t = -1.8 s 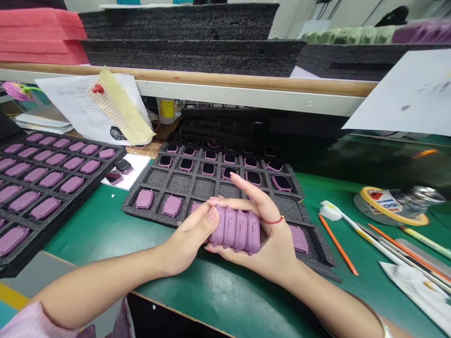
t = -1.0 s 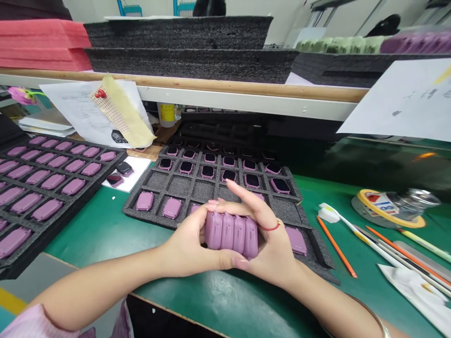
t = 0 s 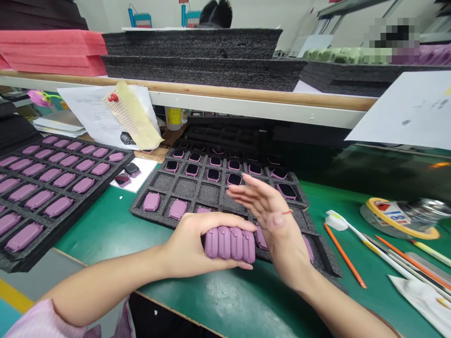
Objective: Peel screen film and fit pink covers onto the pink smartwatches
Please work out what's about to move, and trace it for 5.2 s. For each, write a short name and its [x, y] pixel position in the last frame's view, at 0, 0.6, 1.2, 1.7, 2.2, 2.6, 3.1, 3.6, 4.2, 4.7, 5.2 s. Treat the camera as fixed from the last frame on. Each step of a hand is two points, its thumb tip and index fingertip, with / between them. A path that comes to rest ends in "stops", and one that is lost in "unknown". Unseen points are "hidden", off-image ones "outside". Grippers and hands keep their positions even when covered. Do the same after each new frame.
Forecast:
pink smartwatch: [249, 247] [256, 239] [259, 242] [253, 244] [245, 247] [248, 252] [249, 244] [234, 236] [234, 232] [236, 240] [234, 239]
pink smartwatch: [237, 244] [243, 236] [246, 239] [239, 237] [232, 244] [235, 249] [236, 240] [224, 226] [215, 235] [213, 239] [213, 240]
pink smartwatch: [224, 242] [231, 234] [234, 234] [228, 230] [220, 241] [222, 249] [225, 246] [215, 223] [207, 237] [205, 240] [206, 230]
pink smartwatch: [211, 242] [219, 233] [221, 228] [216, 229] [210, 237] [210, 249] [213, 248] [206, 223] [199, 230] [197, 231] [197, 226]
clear screen film: hidden hidden hidden hidden hidden hidden hidden hidden [263, 208] [273, 188] [235, 235]
left hand: [256, 274]/[256, 232] [246, 273]/[238, 188] [242, 240]/[246, 218] [244, 245]/[237, 217] [256, 272]/[239, 222] [246, 275]/[247, 233] [245, 262]/[253, 231] [243, 233]/[246, 226] [219, 213]/[239, 222] [216, 223]/[245, 224] [218, 223]/[239, 222]
right hand: [271, 218]/[244, 179] [213, 250]/[243, 176] [218, 248]/[247, 184] [216, 246]/[240, 186] [219, 250]/[231, 204] [272, 219]/[259, 175] [228, 254]/[217, 194] [216, 240]/[217, 193] [275, 199]/[277, 210] [293, 206]/[307, 198] [249, 277]/[229, 266]

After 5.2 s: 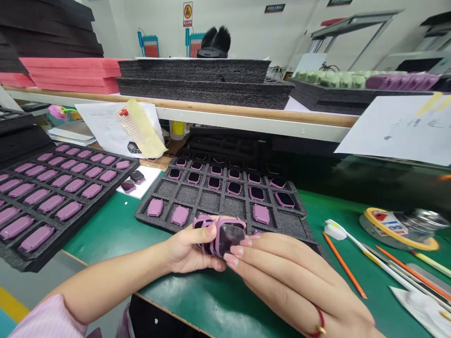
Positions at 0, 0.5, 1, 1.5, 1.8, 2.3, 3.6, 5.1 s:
pink smartwatch: [230, 237] [231, 235] [247, 196] [232, 205] stops
pink smartwatch: [214, 241] [212, 239] [219, 230] [222, 233] [218, 231] [223, 234] [222, 242] [208, 199]
pink smartwatch: [206, 232] [206, 241] [209, 234] [210, 234] [209, 233] [208, 235] [210, 240] [217, 229]
pink smartwatch: [199, 228] [200, 231] [202, 233] [203, 236] [202, 234] [202, 236] [203, 229] [203, 238]
left hand: [217, 226]/[237, 226] [217, 215]/[238, 234] [224, 214]/[231, 217] [220, 205]/[233, 228] [217, 206]/[227, 228] [219, 207]/[238, 229] [222, 215]/[233, 241] [215, 203]/[227, 230]
right hand: [246, 275]/[226, 260] [223, 252]/[229, 218] [242, 204]/[243, 191] [223, 248]/[229, 232] [225, 246]/[224, 240] [263, 214]/[266, 225] [214, 252]/[218, 218] [217, 242]/[224, 239]

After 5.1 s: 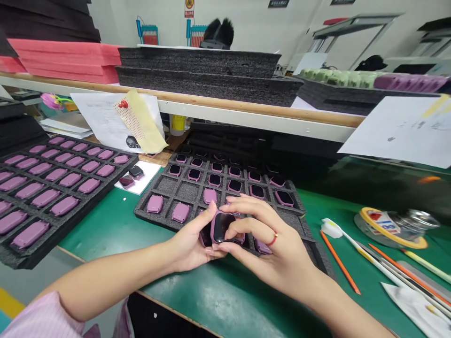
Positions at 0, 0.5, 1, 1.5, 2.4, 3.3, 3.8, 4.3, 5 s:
pink smartwatch: [222, 227] [224, 231] [224, 230] [228, 238] [208, 190] [190, 191] stops
pink smartwatch: [206, 236] [207, 236] [208, 236] [209, 241] [217, 236] [222, 228] [223, 227] [223, 229] [225, 237]
clear screen film: hidden [259, 190] [228, 229] hidden hidden hidden hidden hidden hidden
clear screen film: hidden hidden hidden hidden hidden hidden [258, 206] [246, 208] hidden
left hand: [220, 200]/[231, 228] [219, 200]/[246, 225] [218, 201]/[239, 231] [224, 210]/[236, 235] [254, 252]/[230, 238] [222, 199]/[237, 221] [221, 198]/[241, 224] [219, 197]/[236, 224] [229, 208]/[239, 233]
right hand: [221, 240]/[229, 237] [274, 200]/[279, 193] [258, 253]/[231, 246] [217, 252]/[226, 214] [203, 196]/[205, 186] [224, 238]/[229, 241] [268, 199]/[271, 210] [250, 233]/[242, 229] [215, 247]/[221, 215]

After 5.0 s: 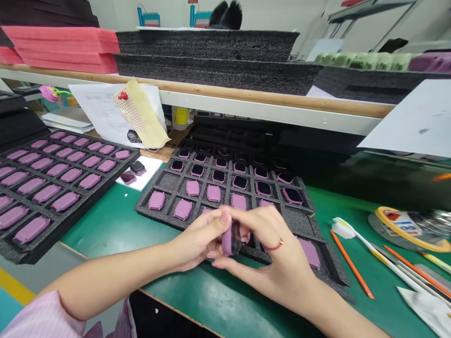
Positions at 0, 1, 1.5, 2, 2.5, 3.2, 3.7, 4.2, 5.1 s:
pink smartwatch: [230, 238] [174, 177] [169, 181] stops
pink smartwatch: [178, 165] [178, 165] [177, 165] [197, 167] hidden hidden hidden [255, 218] [261, 231]
stack of pink smartwatches: hidden hidden hidden [193, 168] [218, 168] [225, 167] [240, 172] [232, 211] [237, 225]
left hand: [235, 208]/[244, 233] [257, 257]/[243, 263] [252, 265]/[245, 269] [249, 271]/[245, 274] [249, 277]/[246, 280] [249, 258]/[247, 261] [241, 216]/[232, 220] [225, 195]/[244, 212] [251, 252]/[245, 219]
right hand: [219, 248]/[226, 214] [167, 184]/[172, 173] [176, 165]/[177, 156] [192, 170]/[192, 161] [215, 172]/[216, 165] [221, 174]/[222, 168] [231, 174]/[235, 169] [220, 224]/[227, 184] [220, 239]/[235, 177]

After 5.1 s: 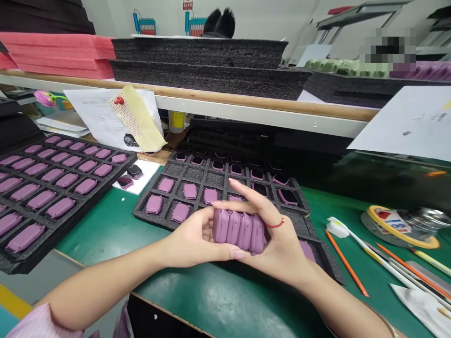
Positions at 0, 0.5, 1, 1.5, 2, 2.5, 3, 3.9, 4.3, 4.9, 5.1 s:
pink smartwatch: [257, 234] [251, 234] [253, 235] [251, 237] [241, 235] [242, 240] [248, 235] [252, 237] [247, 239] [238, 236] [241, 238]
stack of pink smartwatches: [233, 228] [229, 225] [231, 230] [229, 231] [219, 231] [220, 237] [224, 231] [229, 231] [224, 230] [216, 231] [218, 237]
left hand: [247, 255]/[241, 222] [248, 250]/[239, 220] [251, 262]/[244, 222] [250, 262]/[242, 224] [252, 263]/[245, 221] [249, 261]/[249, 226] [241, 260]/[234, 190] [236, 236]/[239, 222] [241, 242]/[235, 218] [249, 256]/[239, 216] [247, 262]/[243, 224]
right hand: [217, 242]/[230, 181] [215, 238]/[225, 181] [217, 240]/[226, 183] [216, 240]/[231, 179] [226, 277]/[229, 184] [247, 214]/[216, 188] [208, 247]/[228, 179] [216, 242]/[234, 185] [214, 243]/[230, 186] [212, 275]/[228, 197] [273, 228]/[250, 176]

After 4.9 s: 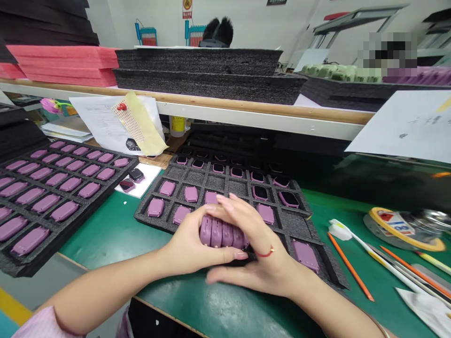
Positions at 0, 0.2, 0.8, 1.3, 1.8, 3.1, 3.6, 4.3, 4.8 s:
pink smartwatch: [238, 238] [242, 240] [247, 237] [228, 223] [226, 229] [223, 228] [235, 184] stops
stack of pink smartwatches: [217, 233] [219, 239] [224, 235] [206, 224] [202, 229] [202, 230] [205, 216] [214, 225] [219, 230]
clear screen film: hidden hidden hidden hidden hidden hidden hidden [220, 222] [259, 173]
left hand: [250, 258]/[240, 218] [247, 264]/[243, 226] [250, 274]/[241, 202] [224, 211]/[236, 215] [213, 214]/[236, 216] [212, 207]/[237, 219] [213, 198]/[221, 202] [216, 199]/[225, 222] [218, 201]/[238, 219]
right hand: [213, 277]/[228, 199] [272, 229]/[249, 178] [208, 253]/[224, 179] [222, 239]/[228, 213] [280, 193]/[284, 191] [223, 240]/[221, 208] [236, 182]/[235, 177] [223, 231]/[225, 233] [275, 195]/[284, 183]

